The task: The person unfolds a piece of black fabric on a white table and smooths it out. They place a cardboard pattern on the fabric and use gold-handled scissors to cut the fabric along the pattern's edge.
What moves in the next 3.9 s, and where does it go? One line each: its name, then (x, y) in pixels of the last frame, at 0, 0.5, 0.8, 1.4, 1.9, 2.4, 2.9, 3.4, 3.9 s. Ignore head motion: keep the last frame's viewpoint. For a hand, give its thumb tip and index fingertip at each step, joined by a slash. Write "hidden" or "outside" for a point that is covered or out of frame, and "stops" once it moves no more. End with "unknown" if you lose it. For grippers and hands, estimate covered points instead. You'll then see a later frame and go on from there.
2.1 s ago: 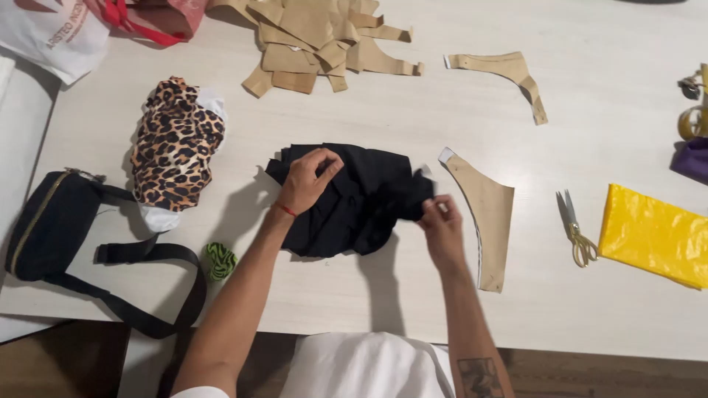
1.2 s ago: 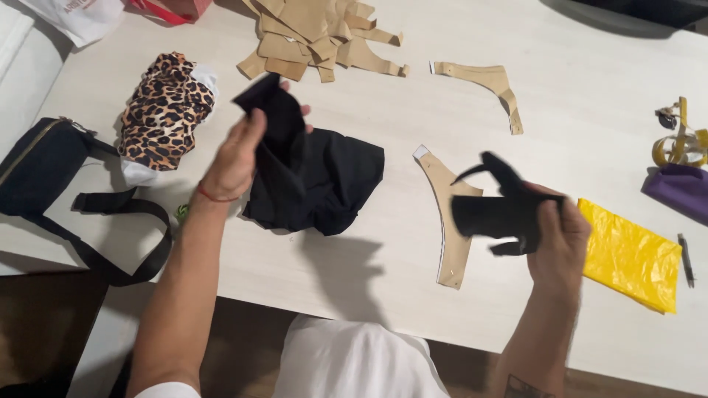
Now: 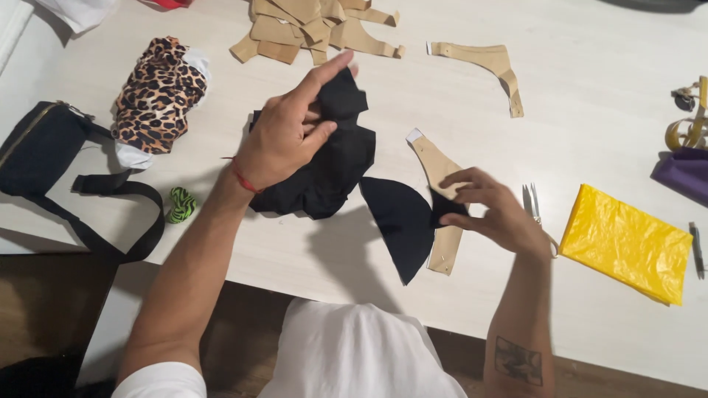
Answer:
large black fabric: (321, 177) (321, 177) (321, 177) (321, 177) (321, 177) (311, 165) (302, 152) (275, 71) (257, 69)
bunch of black fabric scraps: (412, 219) (388, 231) (400, 206) (318, 191) (187, 183) (183, 139) (183, 139) hidden hidden
black fabric scrap: (341, 105) (310, 101) (322, 115) (306, 254) (193, 195) hidden hidden hidden hidden
left hand: (331, 125)/(346, 54) (292, 84)/(298, 48) (309, 136)/(305, 62) (326, 250)/(302, 189) (197, 168)/(192, 172) (259, 150)/(241, 127) (255, 137)/(252, 119) (189, 12)/(186, 1) outside
right hand: (442, 223)/(453, 217) (400, 233)/(397, 227) (417, 180)/(411, 157) (307, 152)/(309, 148) (195, 238)/(181, 184) (346, 169)/(352, 135) (384, 126)/(386, 128) (370, 35)/outside (448, 33)/outside

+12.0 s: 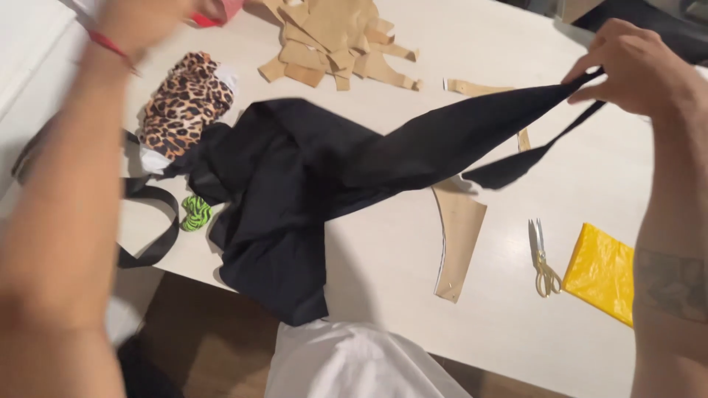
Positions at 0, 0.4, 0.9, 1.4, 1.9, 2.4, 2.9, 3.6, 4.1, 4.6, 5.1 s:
large black fabric: (315, 182) (319, 176) (321, 187) (344, 196) (357, 210) (367, 208) (374, 206) (373, 214) (356, 214) (378, 225) (380, 226)
left hand: outside/(229, 35) (383, 204)/(383, 168) (409, 216)/(405, 218) (409, 218)/(412, 214) (390, 182)/(380, 212) (399, 194)/(388, 228) (375, 217)/(360, 245) (402, 245)/(383, 265) (444, 246)/(414, 276) (440, 304)/(392, 316) (451, 312)/(406, 324)
right hand: (568, 98)/(563, 78) (569, 84)/(582, 71) (473, 221)/(474, 175) (492, 212)/(490, 220) (569, 212)/(542, 235) (567, 213)/(534, 228) (623, 255)/(598, 254) (619, 278)/(576, 284) (474, 298)/(479, 283) (529, 342)/(529, 325) (534, 336)/(527, 325)

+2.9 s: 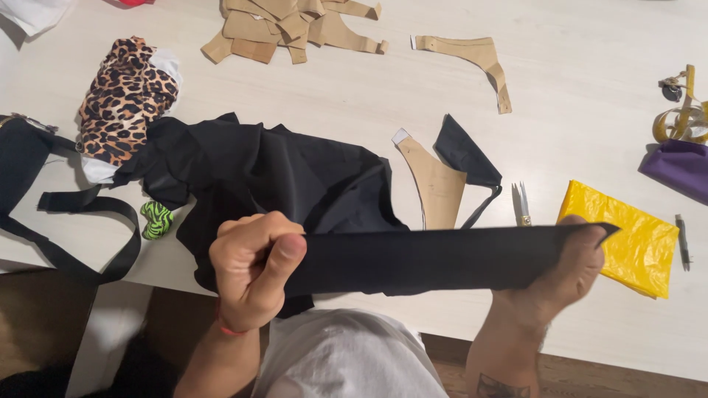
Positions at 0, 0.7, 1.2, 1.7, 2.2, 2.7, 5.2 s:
large black fabric: (315, 210) (308, 223) (292, 223) (312, 239) (313, 241) (310, 235) (336, 182)
left hand: (297, 237)/(294, 264) (326, 273)/(317, 287) (386, 257)/(357, 292) (373, 338)/(330, 346) (384, 348)/(345, 354) (381, 329)/(334, 335) unknown
right hand: (597, 233)/(572, 232) (587, 270)/(544, 274) (423, 312)/(433, 289) (473, 376)/(483, 341) (476, 372)/(480, 343) (463, 370)/(478, 330) (383, 327)/(388, 304)

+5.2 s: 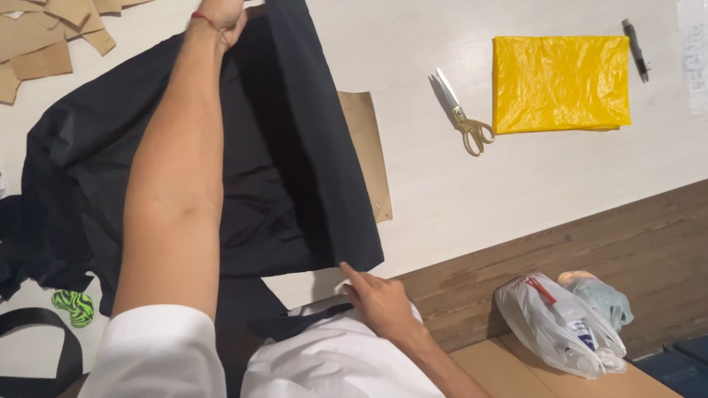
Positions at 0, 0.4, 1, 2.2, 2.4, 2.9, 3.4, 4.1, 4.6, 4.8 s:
large black fabric: (232, 166) (220, 175) (192, 167) (203, 178) (209, 177) (208, 178) (199, 167) stops
wide cardboard pattern with white tip: (365, 144) (365, 144) (356, 124) (415, 146) (415, 146) (415, 146) (415, 146) (415, 146) (415, 143) (404, 144)
right hand: (348, 288)/(343, 266) (315, 305)/(295, 276) (371, 145)/(389, 141) (326, 213)/(324, 179) (311, 228)/(308, 174) (313, 239)/(305, 193) (292, 257)/(279, 207) (415, 178)/(423, 168) (441, 211)/(455, 205) (431, 208)/(456, 192)

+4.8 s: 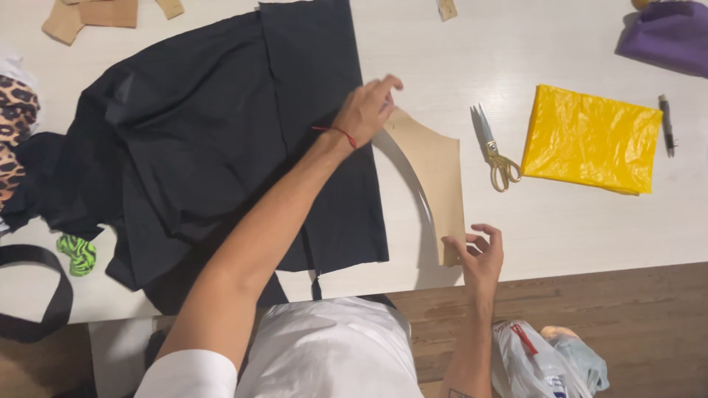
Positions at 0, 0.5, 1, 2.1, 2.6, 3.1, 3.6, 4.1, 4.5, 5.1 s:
wide cardboard pattern with white tip: (435, 168) (345, 156) (347, 159) (469, 165) stops
left hand: (391, 104)/(399, 85) (285, 100)/(284, 86) (275, 81)/(269, 69) (282, 46)/(275, 48) unknown
right hand: (447, 235)/(473, 225) (368, 227)/(387, 214) (377, 226)/(391, 215) (321, 272)/(328, 262) (289, 274)/(286, 261) (268, 286)/(276, 263) (275, 305)/(275, 268) (476, 232)/(500, 232) (466, 240)/(490, 241) (470, 243)/(480, 246)

